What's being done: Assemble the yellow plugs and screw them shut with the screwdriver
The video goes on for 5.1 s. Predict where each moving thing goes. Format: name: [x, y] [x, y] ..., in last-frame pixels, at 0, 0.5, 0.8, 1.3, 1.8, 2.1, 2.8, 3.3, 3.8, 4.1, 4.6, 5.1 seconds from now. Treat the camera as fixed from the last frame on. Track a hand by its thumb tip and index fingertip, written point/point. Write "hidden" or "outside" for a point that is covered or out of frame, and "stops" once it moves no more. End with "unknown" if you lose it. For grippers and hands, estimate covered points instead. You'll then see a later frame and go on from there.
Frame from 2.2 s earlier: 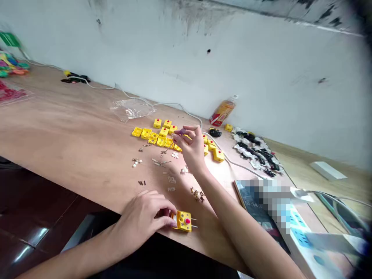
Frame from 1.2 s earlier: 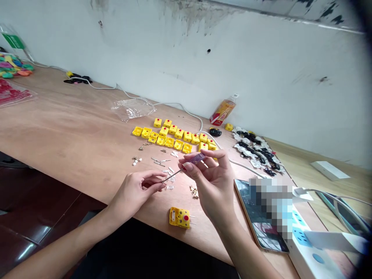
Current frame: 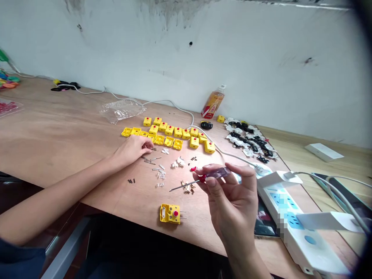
screwdriver with clear purple and red handle: [202, 179] [189, 207] [186, 206] [183, 207] [176, 210] [181, 210] [192, 217] [184, 211] [182, 212] [181, 214] [175, 214] [167, 212]
left hand: [152, 148]/[153, 147] [161, 215]/[168, 214] [159, 215]/[164, 217] [161, 215]/[165, 215] [162, 215]/[166, 212] [165, 217]/[168, 208] [164, 213]/[165, 216] [163, 218]/[167, 210] [160, 213]/[168, 216] [157, 210]/[168, 216] [156, 209]/[166, 219] [158, 209]/[168, 216]
right hand: [210, 177]/[227, 169] [200, 206]/[216, 198] [194, 208]/[210, 200] [190, 211]/[205, 204] [183, 212]/[189, 206] [189, 216]/[199, 211] [199, 219]/[227, 215] [187, 214]/[207, 207] [187, 216]/[204, 210] [187, 217]/[201, 211] [184, 219]/[186, 207] [170, 218]/[171, 212]

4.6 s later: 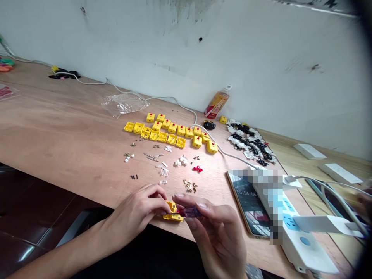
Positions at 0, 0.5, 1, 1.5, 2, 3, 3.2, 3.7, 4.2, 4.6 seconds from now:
screwdriver with clear purple and red handle: [184, 212] [176, 211] [179, 216] [178, 215] [181, 211] [179, 212] [176, 209] [179, 215] [240, 209] [236, 211]
yellow plug body with red button: [173, 212] [168, 213] [172, 210] [171, 213] [171, 210] [171, 216] [171, 221] [173, 218] [177, 216] [178, 216]
left hand: [159, 206]/[169, 216] [161, 206]/[171, 213] [163, 212]/[171, 215] [164, 216]/[169, 216] [167, 218]/[167, 217] [167, 219]/[176, 210] [168, 222]/[175, 214] [169, 222]/[173, 216] [172, 222]/[172, 216] [167, 214]/[169, 206]
right hand: [191, 218]/[197, 207] [177, 216]/[183, 211] [174, 224]/[195, 225] [180, 220]/[184, 214] [180, 218]/[203, 216] [187, 214]/[198, 215] [180, 209]/[191, 208] [191, 216]/[189, 212] [231, 202]/[232, 188] [223, 203]/[216, 191]

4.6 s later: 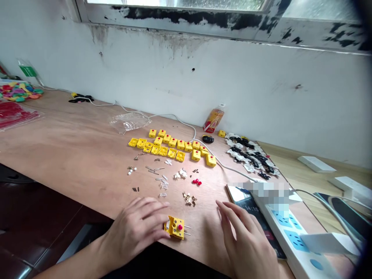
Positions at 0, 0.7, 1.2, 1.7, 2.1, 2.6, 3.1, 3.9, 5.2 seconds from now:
screwdriver with clear purple and red handle: [230, 222] [228, 226] [228, 226] [228, 226] [228, 226] [228, 226] [228, 226] [224, 220] [227, 205]
yellow plug cover: [133, 143] [133, 143] [133, 142] [134, 144] [141, 139] [179, 234] [179, 222] stops
left hand: [165, 224]/[168, 217] [128, 157]/[131, 155] [135, 145]/[137, 140] [139, 146]/[139, 144] [138, 144]/[138, 145] [175, 235]/[169, 237] [173, 229]/[181, 220] [165, 225]/[186, 220] [145, 151]/[144, 154]
right hand: [220, 216]/[215, 204] [185, 231]/[176, 216] [185, 229]/[177, 212] [185, 230]/[177, 213] [192, 231]/[191, 208] [184, 242]/[182, 219] [186, 227]/[178, 213] [219, 209]/[214, 195] [227, 210]/[229, 198]

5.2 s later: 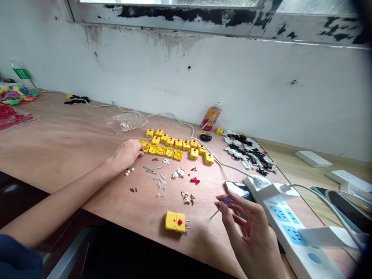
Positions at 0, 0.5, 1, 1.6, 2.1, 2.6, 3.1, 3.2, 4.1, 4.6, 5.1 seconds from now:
screwdriver with clear purple and red handle: [224, 204] [223, 206] [219, 216] [208, 216] [193, 214] [189, 213] [186, 216] [188, 214] [184, 216] [190, 213] [186, 214]
small metal screw: hidden hidden [173, 214] [176, 219] [177, 220] [176, 221] hidden hidden hidden hidden hidden
left hand: [142, 152]/[142, 155] [144, 153]/[142, 157] [172, 213]/[170, 212] [176, 221]/[175, 221] [177, 221]/[177, 220] [176, 222]/[180, 223] [177, 224]/[181, 229] [177, 223]/[181, 228] [178, 234]/[177, 224] stops
right hand: [224, 209]/[226, 197] [224, 209]/[229, 196] [235, 217]/[254, 210] [221, 221]/[240, 213] [202, 220]/[210, 208] [197, 220]/[201, 206] [191, 223]/[192, 212] [187, 218]/[195, 211] [183, 221]/[190, 214] [189, 215]/[203, 216] [186, 219]/[194, 213]

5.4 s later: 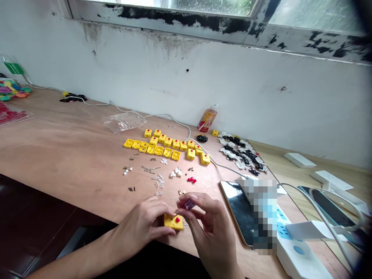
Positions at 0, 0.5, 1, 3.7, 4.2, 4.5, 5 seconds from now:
screwdriver with clear purple and red handle: [184, 206] [220, 222] [215, 220] [207, 199] stops
yellow plug body with red button: [174, 222] [169, 219] [139, 134] [143, 133] stops
yellow plug cover: [173, 220] [168, 216] [139, 132] [142, 132] stops
left hand: [177, 238]/[176, 222] [166, 232]/[172, 215] [144, 130]/[140, 128] [143, 142]/[143, 143] [141, 140]/[141, 141] [143, 141]/[144, 142] [150, 196]/[168, 195]
right hand: [187, 210]/[191, 201] [224, 225]/[225, 221] [220, 223]/[217, 215] unknown

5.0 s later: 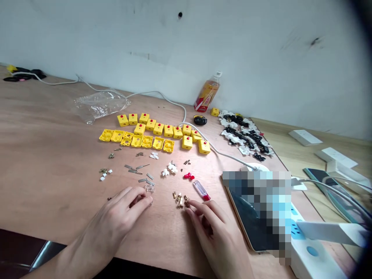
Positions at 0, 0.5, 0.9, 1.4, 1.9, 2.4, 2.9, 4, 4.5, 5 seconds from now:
small clear plastic piece: hidden hidden [161, 229] [160, 233] [160, 237] [161, 237] [160, 236] [156, 250] [145, 249] [147, 229]
small brass contact: hidden [186, 210] [168, 233] [166, 238] [165, 237] [166, 237] [165, 236] [160, 245] [146, 244] [147, 224]
left hand: [134, 208]/[157, 204] [150, 213]/[155, 219] [161, 226]/[168, 222] [165, 247]/[166, 237] [163, 242]/[169, 249] [166, 241]/[168, 255] [166, 242]/[167, 252] [157, 259]/[163, 251] [150, 263]/[144, 250] [147, 237]/[150, 228]
right hand: [192, 209]/[187, 203] [194, 214]/[189, 211] [177, 239]/[169, 241] [180, 239]/[165, 243] [174, 255]/[159, 249] [174, 253]/[161, 251] [176, 256]/[158, 243] [174, 234]/[172, 237] [190, 197]/[178, 191] [175, 192]/[173, 198]

